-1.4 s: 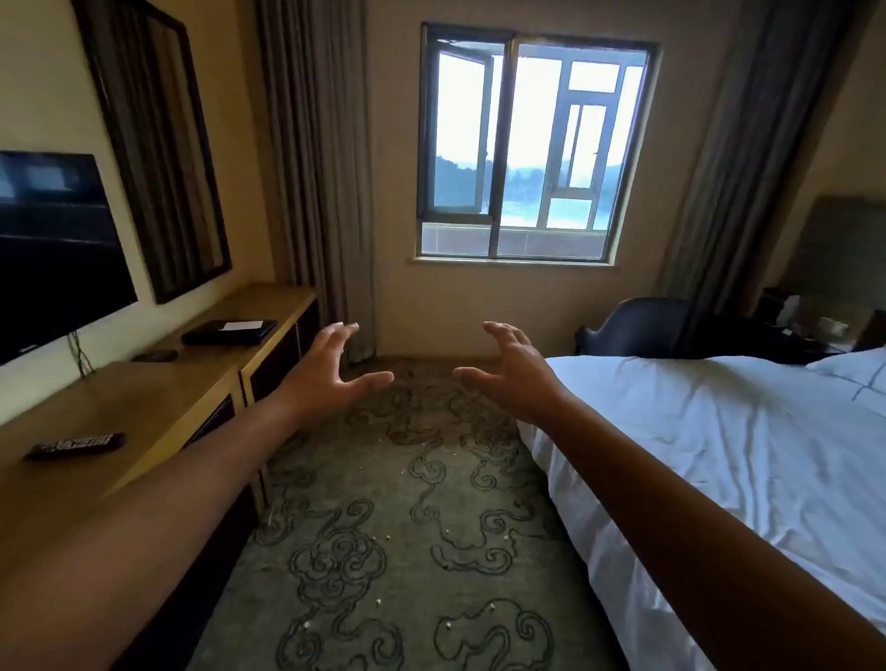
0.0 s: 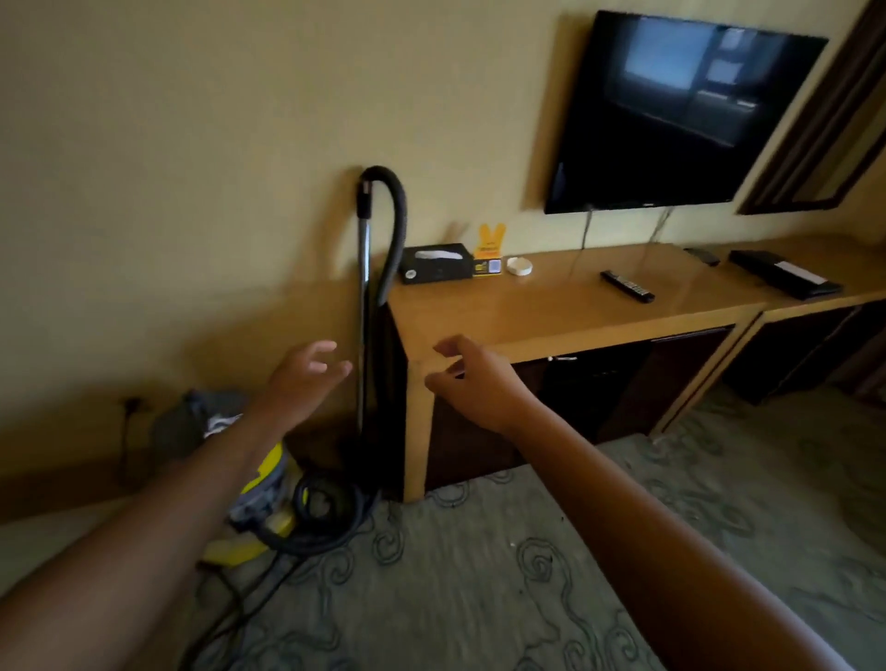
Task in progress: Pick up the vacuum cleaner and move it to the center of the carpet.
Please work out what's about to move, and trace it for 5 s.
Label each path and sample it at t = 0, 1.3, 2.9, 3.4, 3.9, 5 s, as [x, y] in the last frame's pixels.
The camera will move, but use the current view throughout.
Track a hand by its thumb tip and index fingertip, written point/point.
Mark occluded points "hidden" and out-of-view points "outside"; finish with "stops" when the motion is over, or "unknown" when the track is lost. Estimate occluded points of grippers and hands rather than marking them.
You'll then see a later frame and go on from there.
yellow and gray vacuum canister: [233, 477] [233, 477] [212, 465] [214, 466] [212, 491] [226, 582]
metal vacuum wand with black floor nozzle: [363, 318] [363, 318] hidden [369, 389] [386, 439] [498, 654]
left hand: [352, 365]/[340, 350] [196, 370]/[186, 376] [214, 403]/[221, 417] [208, 396]/[215, 415] [197, 424]/[208, 441] [199, 531]/[226, 547]
right hand: [426, 376]/[436, 346] [242, 347]/[250, 343] unknown

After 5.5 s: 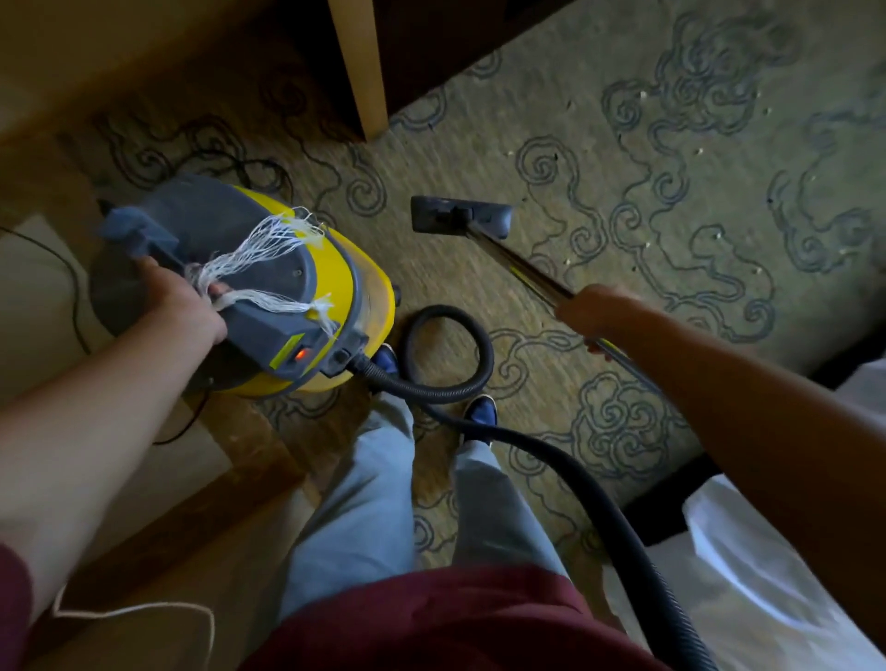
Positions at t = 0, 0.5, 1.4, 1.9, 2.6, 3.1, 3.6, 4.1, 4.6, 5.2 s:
yellow and gray vacuum canister: [220, 257] [252, 228] [265, 220] [270, 224] [281, 224] [284, 226] [301, 214] stops
metal vacuum wand with black floor nozzle: [568, 302] [506, 265] [455, 255] [466, 263] [457, 255] [459, 264] [455, 288] [443, 298] [437, 292] [441, 301]
right hand: [564, 314]/[576, 331] [506, 275]/[513, 294] [450, 264]/[456, 279] [462, 276]/[473, 292] [460, 277]/[458, 287] [456, 283]/[452, 292] [452, 303]/[451, 318] [440, 303]/[436, 322] [434, 297]/[432, 309] [439, 305]/[434, 316]

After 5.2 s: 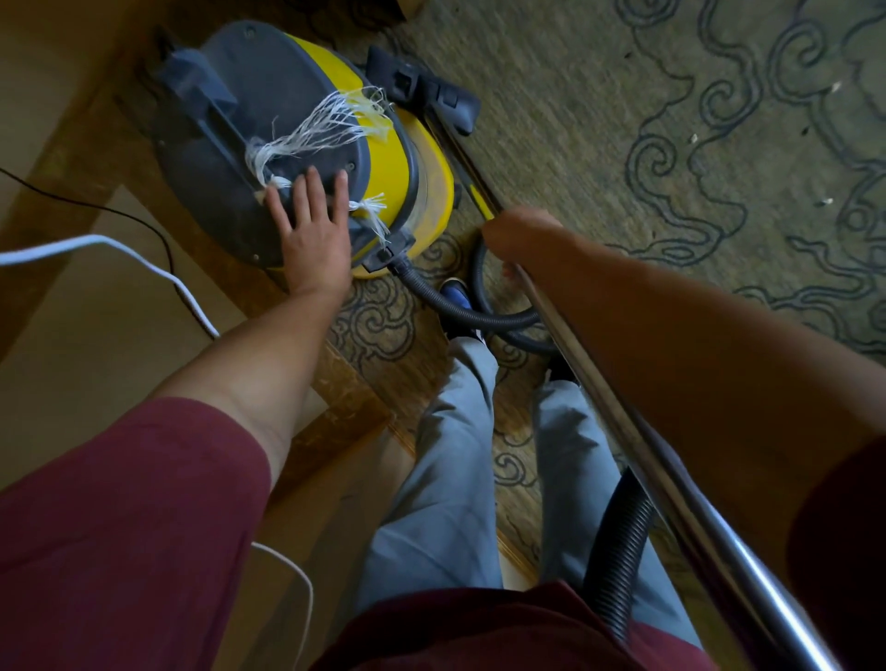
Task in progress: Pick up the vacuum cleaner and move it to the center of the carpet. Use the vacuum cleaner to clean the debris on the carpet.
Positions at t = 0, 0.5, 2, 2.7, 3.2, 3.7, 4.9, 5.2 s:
metal vacuum wand with black floor nozzle: [501, 232] [564, 247] outside outside outside [879, 474] outside outside
left hand: [339, 238]/[335, 173] [366, 243]/[336, 176] outside outside outside [846, 479]/[818, 473] outside outside
right hand: [500, 238]/[494, 254] [558, 256]/[563, 280] outside outside outside [825, 593]/[830, 580] outside outside

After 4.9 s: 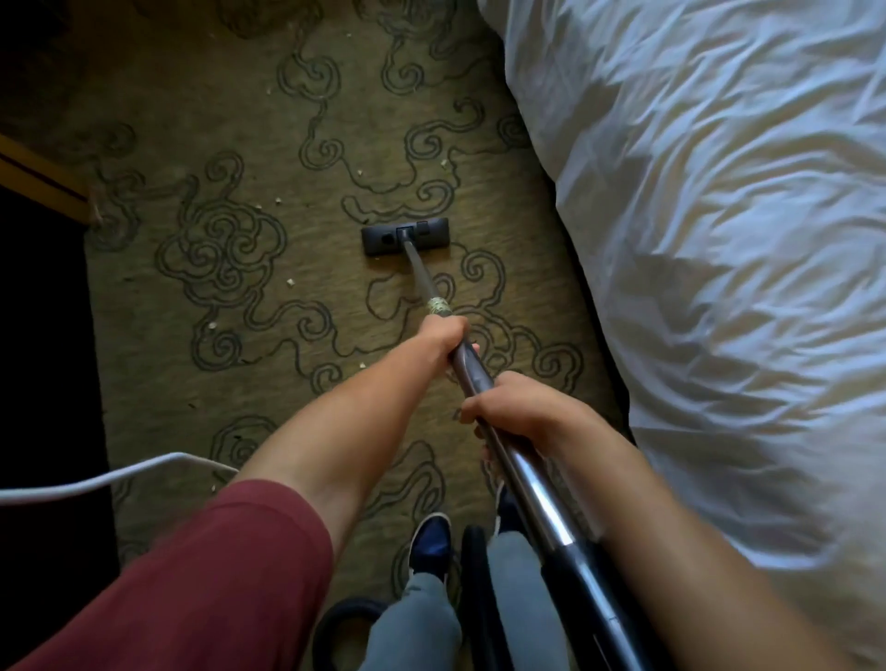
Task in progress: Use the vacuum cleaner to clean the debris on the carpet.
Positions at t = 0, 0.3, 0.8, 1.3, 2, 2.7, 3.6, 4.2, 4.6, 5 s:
metal vacuum wand with black floor nozzle: [443, 315] [442, 177] [443, 31] outside outside outside [524, 34] outside outside outside
left hand: [465, 328]/[460, 327] [462, 202]/[457, 203] [464, 69]/[457, 76] outside outside outside [542, 83]/[538, 107] [541, 34]/[532, 56] outside outside
right hand: [462, 415]/[477, 410] [464, 243]/[478, 241] [474, 60]/[491, 57] outside outside outside [609, 12]/[620, 39] outside outside outside

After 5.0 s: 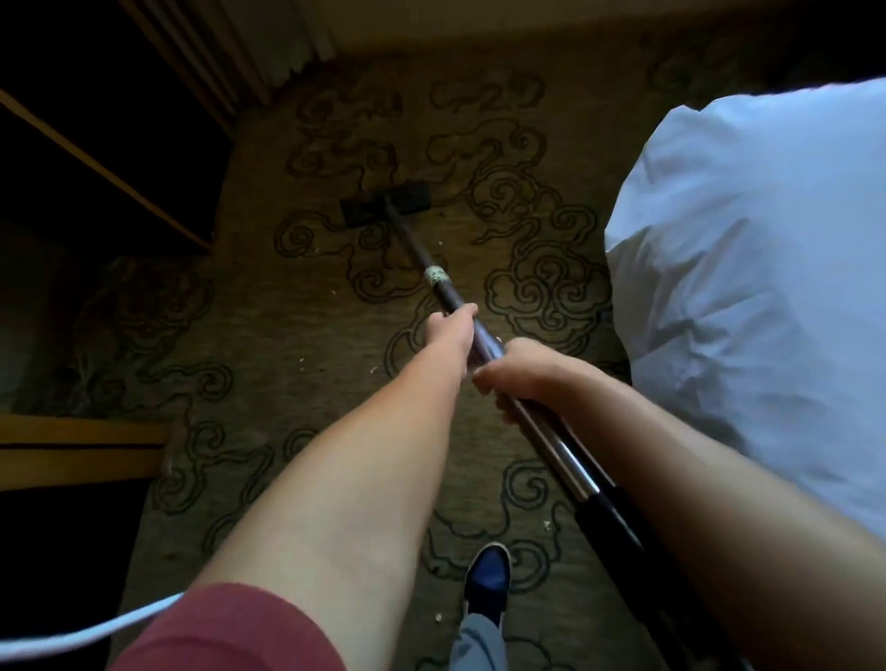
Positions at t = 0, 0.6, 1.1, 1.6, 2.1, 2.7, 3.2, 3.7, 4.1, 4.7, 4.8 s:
metal vacuum wand with black floor nozzle: [442, 285] [470, 323] [564, 508] outside outside outside outside outside [456, 545] [384, 394] [364, 367]
left hand: [480, 310]/[472, 321] [485, 361]/[479, 364] [595, 523]/[579, 532] outside outside outside outside outside [492, 541]/[492, 554] [416, 397]/[420, 416] [396, 374]/[398, 392]
right hand: [479, 385]/[489, 383] [499, 414]/[509, 422] outside/[645, 669] outside outside outside outside outside outside [438, 492]/[451, 493] [409, 453]/[422, 456]

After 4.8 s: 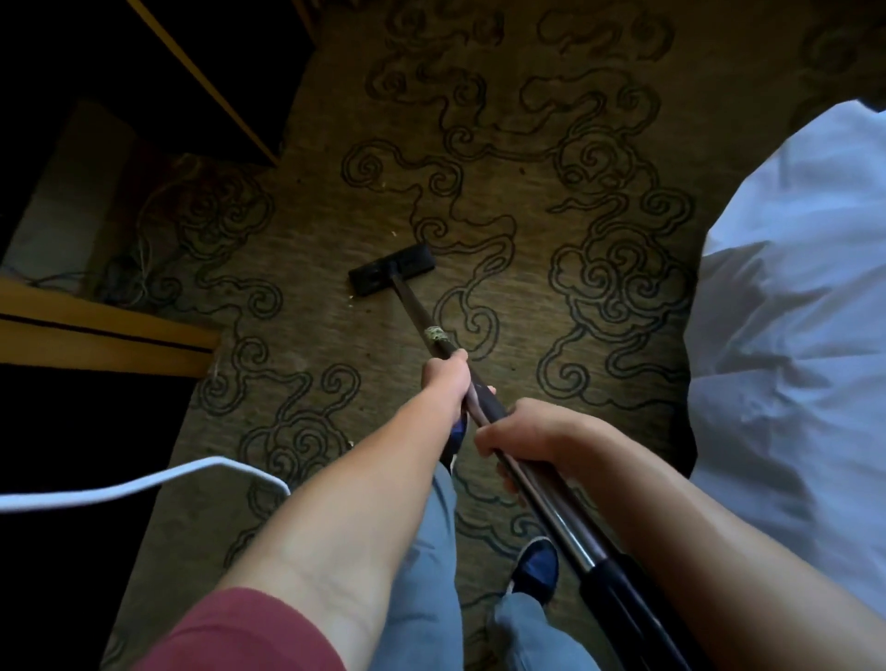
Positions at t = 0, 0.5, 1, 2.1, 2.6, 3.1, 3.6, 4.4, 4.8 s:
metal vacuum wand with black floor nozzle: [440, 343] [385, 206] [354, 213] [397, 419] [354, 218] [354, 217] [364, 421] outside outside
left hand: [465, 352]/[462, 369] [415, 229]/[411, 247] [387, 238]/[383, 258] [434, 419]/[438, 425] [388, 230]/[395, 253] [389, 232]/[394, 256] [404, 417]/[411, 445] outside outside
right hand: [482, 451]/[491, 453] [410, 272]/[423, 278] [376, 288]/[389, 291] [467, 588]/[483, 585] [377, 296]/[395, 298] [382, 289]/[397, 295] [407, 545]/[424, 541] outside outside

